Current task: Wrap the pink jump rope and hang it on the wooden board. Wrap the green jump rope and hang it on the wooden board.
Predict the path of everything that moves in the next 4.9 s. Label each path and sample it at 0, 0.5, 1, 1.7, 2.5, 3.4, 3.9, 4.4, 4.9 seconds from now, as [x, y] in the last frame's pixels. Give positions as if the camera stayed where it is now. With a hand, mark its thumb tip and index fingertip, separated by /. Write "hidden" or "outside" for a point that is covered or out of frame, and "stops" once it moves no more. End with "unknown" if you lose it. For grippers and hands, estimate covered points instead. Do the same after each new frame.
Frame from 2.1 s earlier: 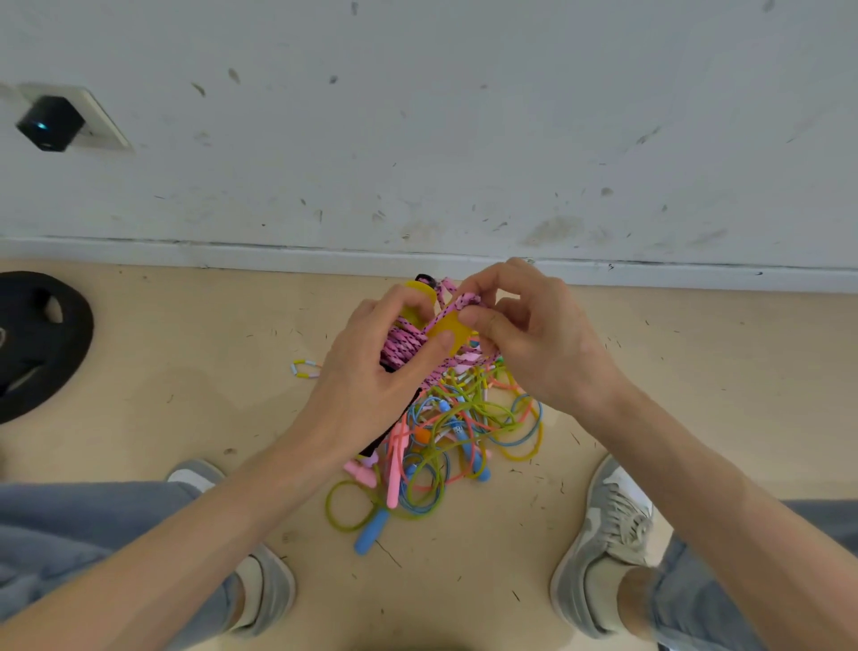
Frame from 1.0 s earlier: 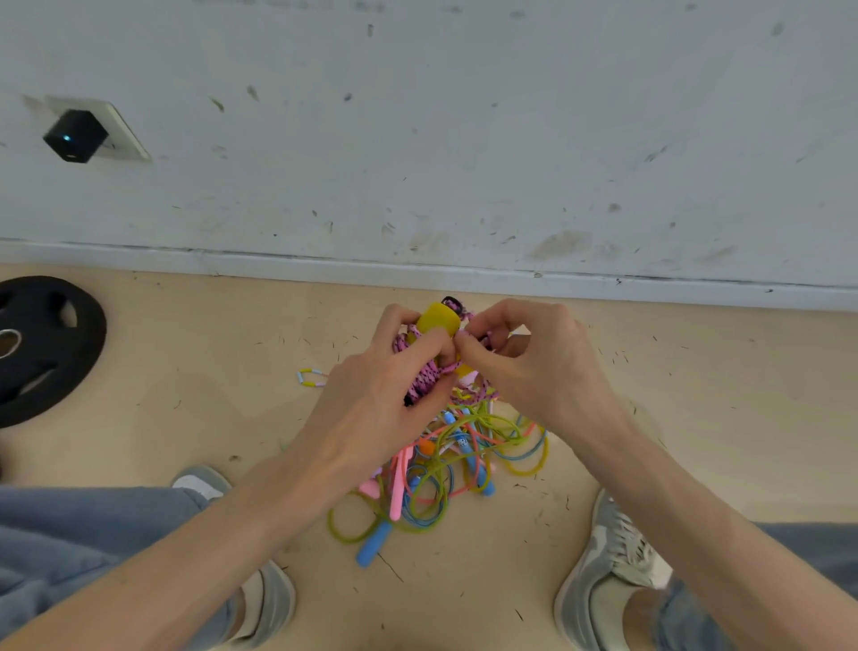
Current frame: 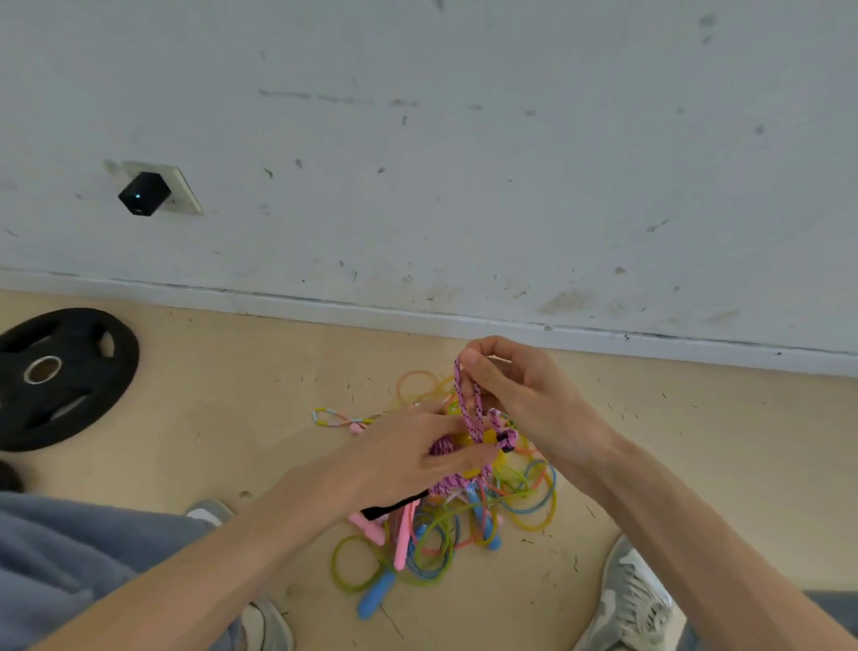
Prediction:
pink jump rope with yellow and black handles: [453, 454] [440, 419] [444, 422] [447, 445] [397, 226] outside outside outside outside
left hand: [495, 448]/[493, 434] [493, 463]/[457, 376] [453, 449]/[453, 399] [449, 477]/[447, 440] [377, 133]/[381, 120] outside outside outside [383, 243]/[385, 243]
right hand: [469, 355]/[463, 378] [479, 340]/[473, 352] [455, 362]/[456, 373] [454, 380]/[446, 371] [367, 32]/outside outside outside outside [449, 268]/[439, 268]

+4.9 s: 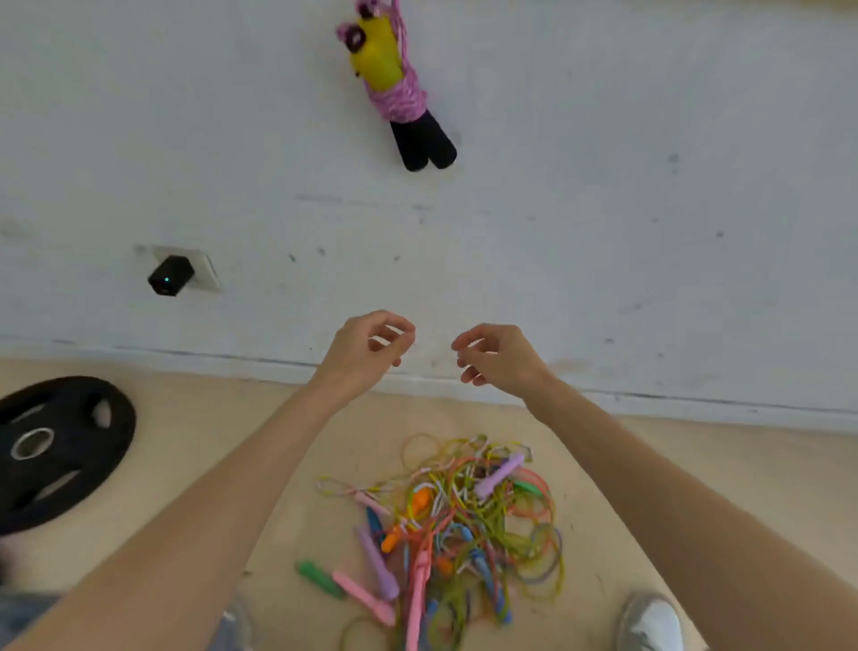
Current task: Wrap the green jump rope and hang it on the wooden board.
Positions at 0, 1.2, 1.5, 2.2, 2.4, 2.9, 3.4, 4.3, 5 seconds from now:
green jump rope with purple handles: [456, 523] [558, 504] [598, 540] [546, 471] [556, 480] [545, 450] [582, 508] [551, 508] [534, 498]
left hand: [410, 337]/[411, 336] [525, 480]/[526, 495] [496, 503]/[499, 469] [507, 351]/[507, 339] [488, 328]/[501, 336] [492, 397]/[509, 387] [534, 446]/[537, 418] [518, 454]/[524, 466] [513, 384]/[519, 392]
right hand: [467, 357]/[458, 357] [569, 312]/[548, 327] [692, 296]/[656, 305] [494, 473]/[477, 462] [513, 405]/[499, 409] [594, 343]/[557, 345] [544, 354]/[523, 370] [597, 307]/[565, 326] [517, 380]/[500, 381]

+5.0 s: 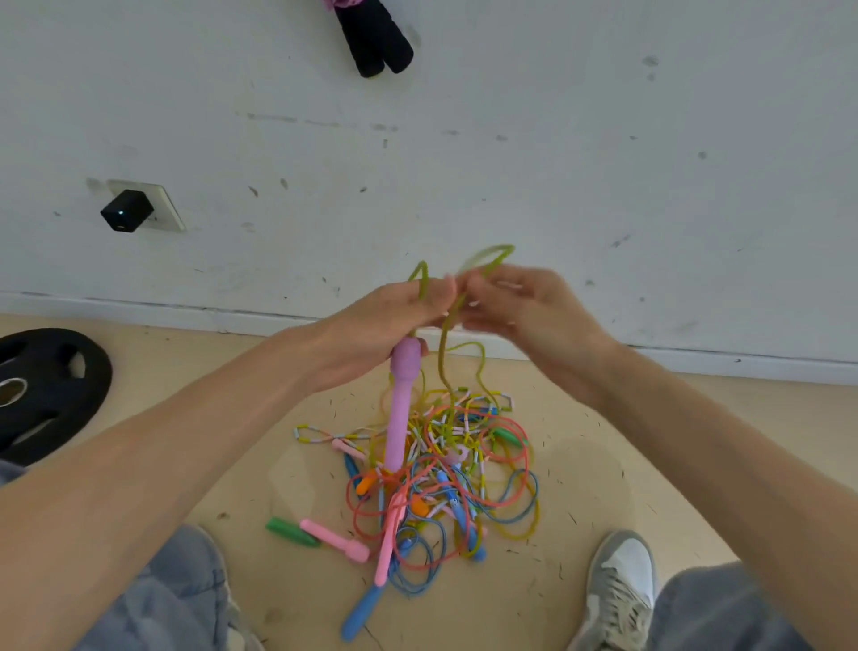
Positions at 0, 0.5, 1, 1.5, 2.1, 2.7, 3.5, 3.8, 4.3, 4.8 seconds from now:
green jump rope with purple handles: [426, 329] [438, 363] [417, 343] [439, 362] [428, 381] [407, 377] [427, 305] [431, 307] [435, 309] [439, 341]
left hand: [460, 282]/[474, 301] [468, 343]/[479, 351] [440, 277]/[458, 273] [455, 296]/[475, 270] [466, 372]/[468, 300] [440, 383]/[443, 376] [441, 328]/[453, 330] [455, 336]/[457, 348] [432, 303]/[445, 329] [445, 345]/[421, 375]
right hand: [470, 287]/[454, 290] [542, 255]/[513, 280] [430, 380]/[427, 384] [472, 298]/[457, 306] [470, 335]/[484, 364] [457, 373]/[462, 377] [484, 337]/[465, 356] [515, 309]/[495, 329] [540, 285]/[518, 309] [487, 304]/[473, 266]

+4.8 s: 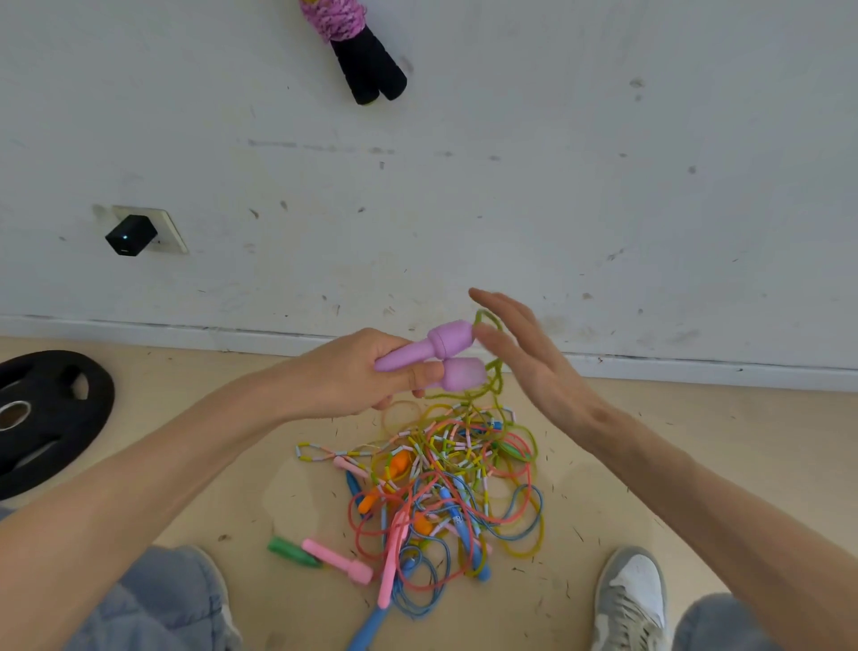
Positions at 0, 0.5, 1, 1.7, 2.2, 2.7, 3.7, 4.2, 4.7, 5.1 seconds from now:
green jump rope with purple handles: [436, 360] [439, 361] [444, 356] [435, 396] [396, 364] [457, 402] [457, 414] [417, 335] [406, 348] [388, 312]
left hand: [442, 364]/[419, 393] [452, 369]/[445, 399] [458, 372]/[464, 401] [410, 448]/[412, 397] [399, 375]/[377, 367] [477, 422]/[496, 399] [464, 449]/[479, 422] [412, 358]/[424, 370] [405, 366]/[395, 382] [392, 336]/[386, 353]
right hand: [482, 322]/[468, 285] [465, 321]/[450, 351] [475, 308]/[458, 342] [422, 435]/[443, 444] [464, 417]/[490, 428] [488, 378]/[479, 376] [470, 379]/[471, 384] [458, 396]/[470, 415] [433, 419]/[435, 443] [444, 404]/[451, 425]

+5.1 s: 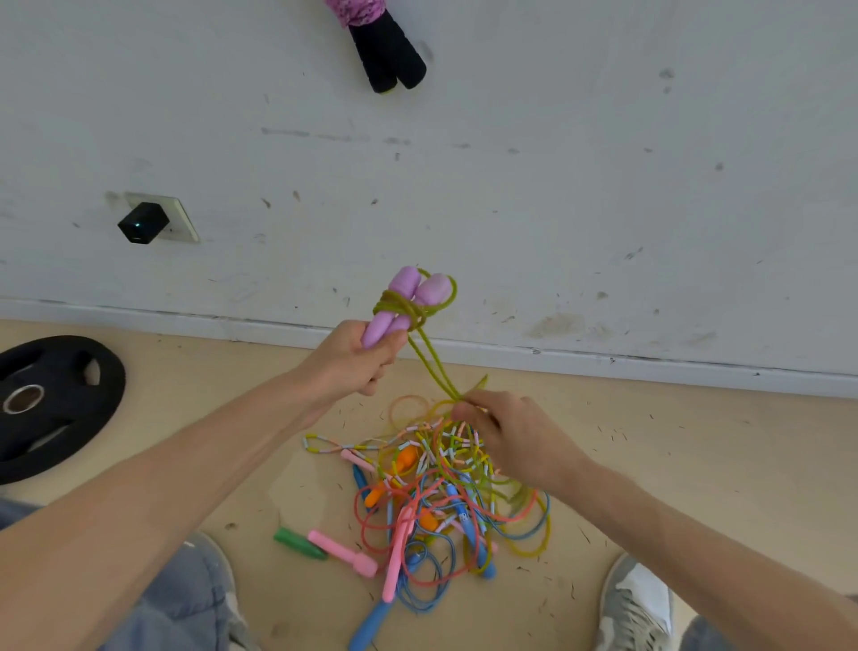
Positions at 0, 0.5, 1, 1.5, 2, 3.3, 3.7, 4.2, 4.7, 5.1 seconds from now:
green jump rope with purple handles: [401, 307] [441, 414] [483, 374] [412, 310] [437, 405] [415, 409] [472, 440] [384, 343] [393, 379] [460, 451]
left hand: [404, 332]/[398, 349] [417, 416]/[409, 410] [470, 403]/[461, 398] [417, 338]/[411, 339] [411, 396]/[413, 391] [362, 412]/[383, 395] [448, 448]/[457, 420] [394, 375]/[397, 385] [375, 391]/[364, 386] [432, 453]/[451, 426]
right hand: [456, 403]/[463, 424] [458, 385]/[458, 395] [492, 385]/[492, 385] [462, 414]/[467, 415] [445, 377]/[448, 379] [433, 416]/[478, 428] [475, 394]/[481, 393] [467, 414]/[460, 450] [424, 432]/[459, 429] [470, 394]/[470, 401]

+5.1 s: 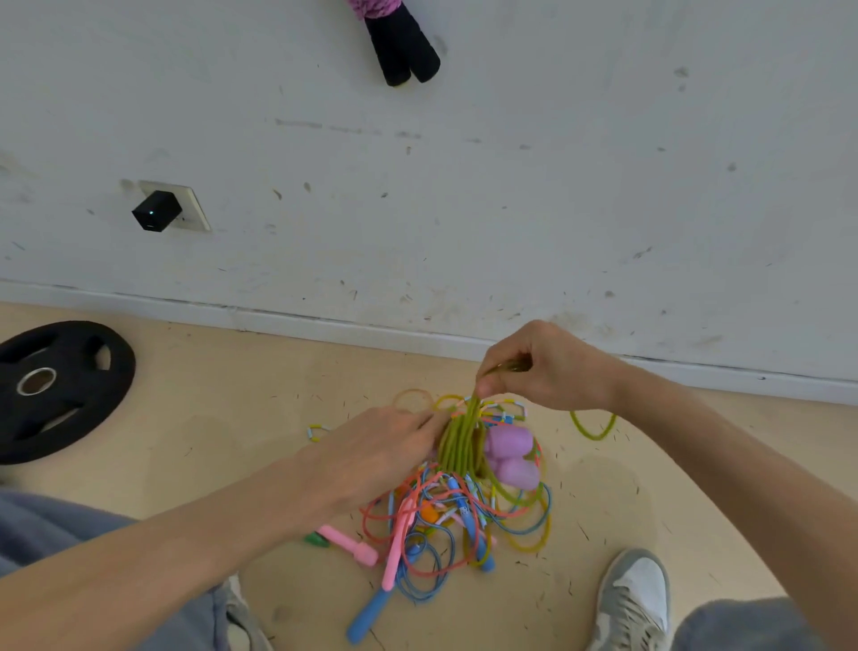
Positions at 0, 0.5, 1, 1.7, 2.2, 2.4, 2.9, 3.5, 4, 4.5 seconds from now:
green jump rope with purple handles: [464, 443] [421, 348] [384, 336] [369, 331] [467, 429] [462, 429] [469, 407] [434, 407] [408, 381] [417, 378]
left hand: [435, 444]/[455, 418] [435, 384]/[430, 395] [396, 364]/[392, 374] [375, 353]/[364, 365] [398, 440]/[426, 423] [411, 440]/[431, 422] [486, 477]/[452, 412] [481, 405]/[454, 418] [436, 358]/[448, 369] [450, 347]/[459, 361]
right hand: [475, 387]/[475, 394] [487, 378]/[480, 396] [502, 398]/[496, 391] [498, 357]/[494, 403] [477, 329]/[485, 369] [479, 364]/[483, 401] [503, 338]/[494, 379] [489, 308]/[482, 361] [521, 314]/[513, 333] [493, 323]/[487, 335]

